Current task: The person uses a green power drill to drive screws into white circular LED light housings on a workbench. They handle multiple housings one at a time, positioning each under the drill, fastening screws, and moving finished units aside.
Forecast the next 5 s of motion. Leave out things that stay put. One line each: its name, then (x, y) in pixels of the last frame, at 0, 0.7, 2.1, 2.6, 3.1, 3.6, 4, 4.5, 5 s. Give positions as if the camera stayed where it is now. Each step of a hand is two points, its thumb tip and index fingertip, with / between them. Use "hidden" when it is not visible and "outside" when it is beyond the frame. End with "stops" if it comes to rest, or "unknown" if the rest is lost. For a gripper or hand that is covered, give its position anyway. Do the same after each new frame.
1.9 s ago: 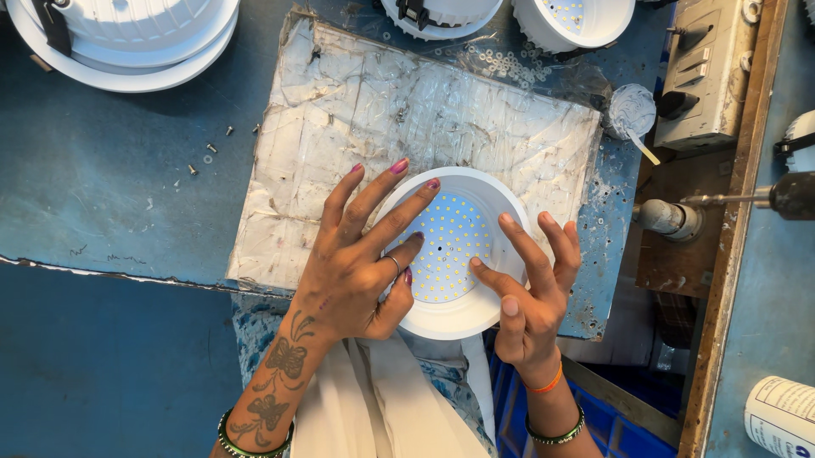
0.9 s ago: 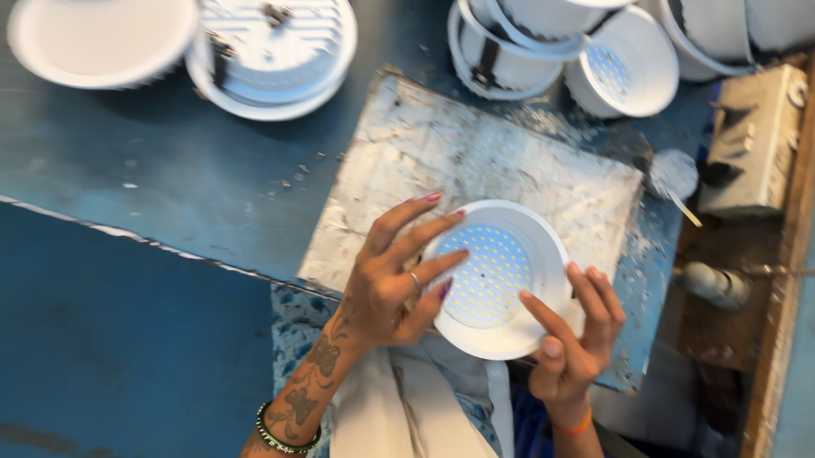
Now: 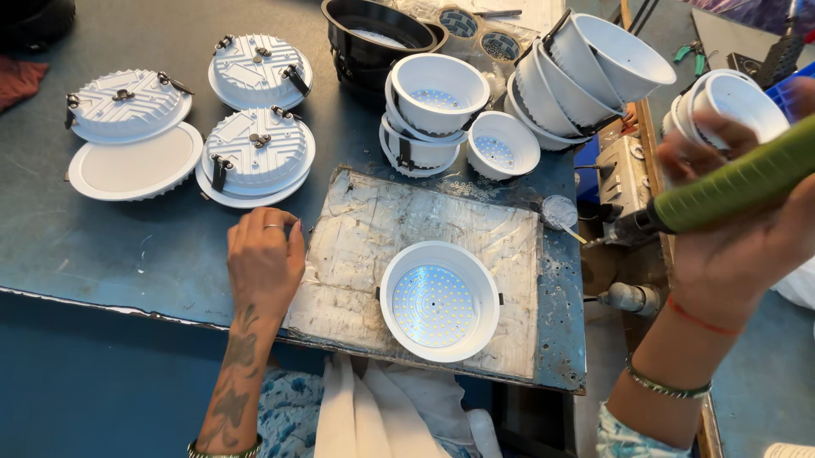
green power drill: (745, 182) (700, 315) (588, 251) (558, 237) (541, 227) (573, 259) (588, 279) (602, 292) (592, 303)
small metal screw: hidden (449, 330) (458, 283) (453, 282) (452, 278) hidden hidden hidden hidden
left hand: (301, 227)/(295, 223) (440, 345)/(426, 317) (462, 362)/(437, 302) (456, 366)/(438, 301) (455, 365)/(440, 300) (464, 375)/(441, 308) (271, 253)/(265, 245) (294, 263)/(293, 256) (433, 330)/(428, 299)
right hand: (803, 191)/(768, 142) outside/(707, 300) (674, 305)/(557, 254) (630, 280)/(534, 236) (596, 265)/(518, 225) (677, 295)/(588, 252) (694, 322)/(602, 277) (698, 338)/(600, 280) (728, 366)/(594, 303)

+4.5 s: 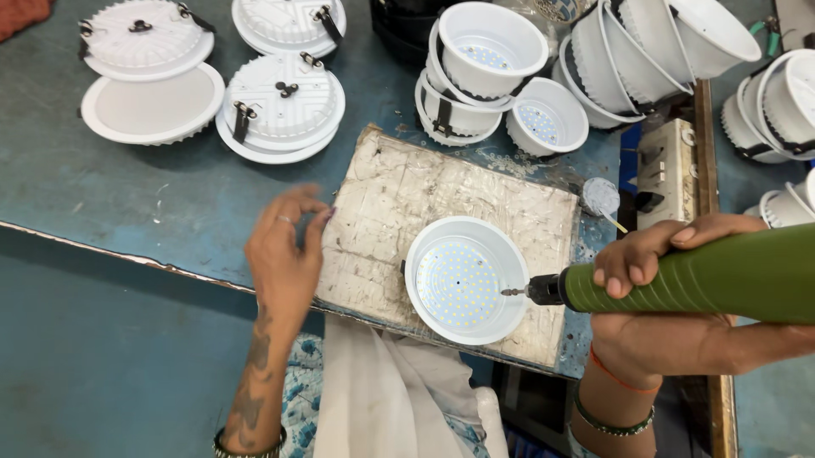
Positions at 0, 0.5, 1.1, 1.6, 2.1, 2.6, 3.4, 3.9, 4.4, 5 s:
green power drill: (694, 280) (680, 294) (675, 292) (675, 292) (659, 294) (638, 284) (667, 313) (672, 314) (679, 319) (665, 320)
small metal screw: hidden (471, 303) (479, 302) (496, 299) (492, 297) (485, 292) (484, 301) stops
small metal screw: hidden hidden hidden hidden hidden hidden hidden hidden (447, 307) (464, 317)
left hand: (324, 219)/(323, 211) (467, 304)/(465, 271) (475, 302)/(481, 259) (483, 349)/(472, 280) (458, 317)/(466, 277) (479, 334)/(462, 277) (311, 223)/(313, 208) (299, 211)/(293, 206) (437, 307)/(435, 280) (451, 320)/(453, 290)
right hand: (812, 346)/(672, 268) outside/(664, 292) outside/(662, 288) (814, 373)/(654, 281) (772, 359)/(621, 279) (755, 328)/(595, 269) (796, 381)/(675, 309) (805, 384)/(667, 307) outside/(679, 305) outside/(673, 301)

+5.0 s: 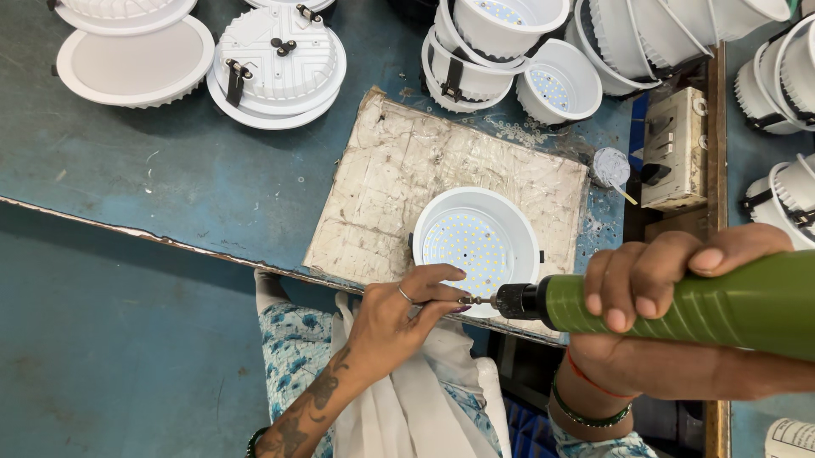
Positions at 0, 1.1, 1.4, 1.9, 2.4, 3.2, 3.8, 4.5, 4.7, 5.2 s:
green power drill: (681, 303) (663, 272) (644, 193) (618, 176) (611, 180) (594, 152) (622, 170) (707, 263) (707, 262) (715, 271)
small metal screw: (466, 300) (469, 273) (452, 233) (443, 225) (442, 227) (441, 224) (443, 231) (445, 239) stops
left hand: (453, 303)/(455, 273) (469, 303)/(449, 260) (476, 336)/(446, 274) (456, 315)/(448, 266) (455, 311)/(447, 266) (456, 311)/(447, 264) (459, 319)/(449, 273) (330, 179)/(340, 167) (331, 175)/(334, 168) (337, 178)/(330, 174)
right hand: outside/(692, 284) outside/(671, 253) (750, 266)/(604, 185) (696, 231)/(561, 174) (689, 235)/(561, 179) (665, 201)/(527, 163) (708, 224)/(568, 176) outside/(694, 248) outside/(690, 249) outside/(687, 260)

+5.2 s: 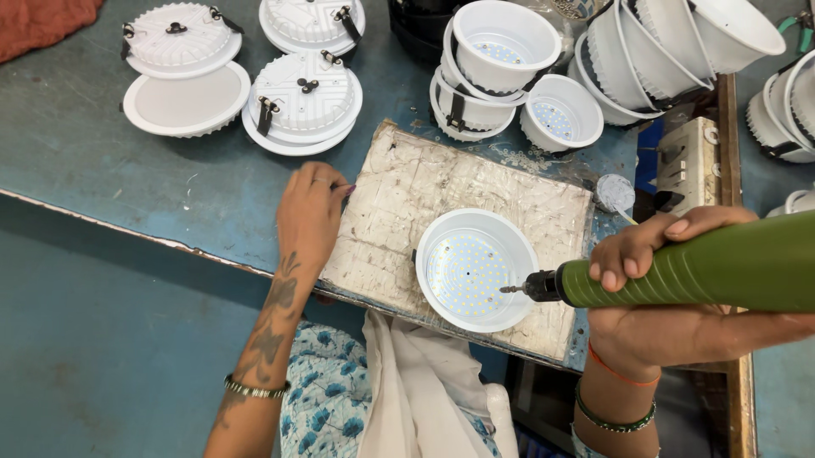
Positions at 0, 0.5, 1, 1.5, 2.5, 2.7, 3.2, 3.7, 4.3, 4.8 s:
white round LED housing: (478, 270) (478, 270) (478, 270) (478, 270) (484, 267) (487, 268) (488, 267) (488, 264) (492, 269) (496, 267)
green power drill: (688, 272) (682, 287) (678, 293) (675, 287) (636, 265) (627, 249) (603, 251) (605, 249) (615, 194) (584, 185)
small metal screw: hidden (455, 298) (472, 302) (479, 295) (454, 279) (453, 276) (438, 274) (429, 280) hidden hidden
left hand: (348, 187)/(342, 183) (450, 300)/(449, 274) (464, 307)/(454, 260) (476, 303)/(479, 263) (437, 274)/(438, 299) (435, 270)/(443, 296) (431, 264)/(442, 293) (428, 265)/(434, 297) (439, 215)/(438, 213) (437, 220)/(443, 212)
right hand: outside/(664, 263) outside/(667, 281) outside/(650, 287) outside/(660, 282) (708, 322)/(554, 250) (684, 302)/(540, 246) (654, 306)/(524, 240) (640, 304)/(527, 237) (675, 243)/(549, 193) (650, 223)/(534, 186)

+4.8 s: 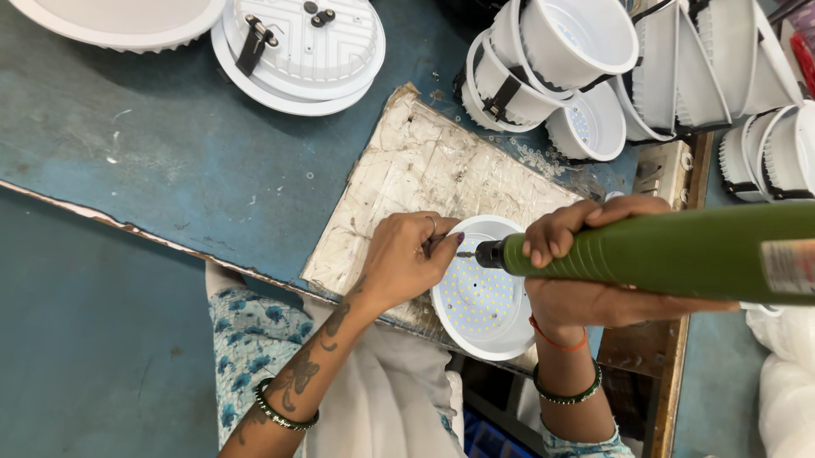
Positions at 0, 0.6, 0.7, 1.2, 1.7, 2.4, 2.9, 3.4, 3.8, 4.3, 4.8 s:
white round LED housing: (490, 288) (488, 282) (489, 284) (496, 286) (494, 283) (498, 280) (498, 293) (496, 287) (495, 283) (497, 297) (492, 311)
green power drill: (662, 252) (671, 257) (688, 264) (718, 284) (708, 281) (700, 291) (747, 362) (720, 363) (695, 402) (701, 343) (702, 322)
left hand: (456, 237)/(461, 228) (455, 232)/(458, 222) (455, 236)/(459, 223) (461, 240)/(462, 225) (460, 239)/(464, 225) (461, 238)/(468, 225) (463, 246)/(463, 229) (462, 242)/(468, 225) (466, 242)/(481, 223) (466, 248)/(475, 231) (456, 263)/(460, 242)
right hand: (739, 319)/(595, 235) (738, 323)/(610, 238) (766, 342)/(638, 245) (787, 375)/(671, 266) (786, 364)/(661, 257) (774, 357)/(654, 255) outside/(709, 345) outside/(673, 329) (752, 457)/(669, 356) (801, 433)/(669, 327) (793, 398)/(721, 320)

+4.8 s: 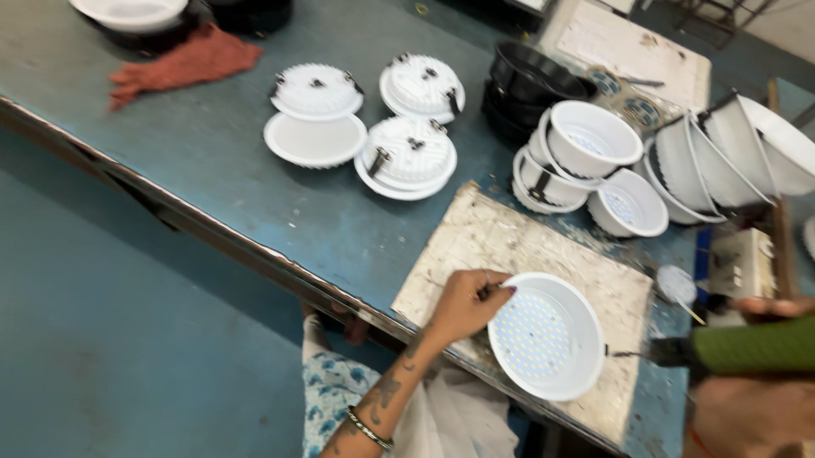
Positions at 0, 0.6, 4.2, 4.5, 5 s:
white round LED housing: (545, 336) (546, 330) outside stops
green power drill: (751, 350) outside stops
flat white round panel light with black clips: (409, 151) (409, 151) (466, 231) (540, 359) (582, 362)
left hand: (510, 292)/(513, 279) (511, 287)/(515, 277) (425, 206)/(433, 203) (495, 292)/(498, 307) (546, 332)/(561, 315)
right hand: (805, 380)/(739, 326) (609, 329)/(600, 323) (789, 387)/(804, 361) (587, 411)/(618, 322) (577, 381)/(606, 340)

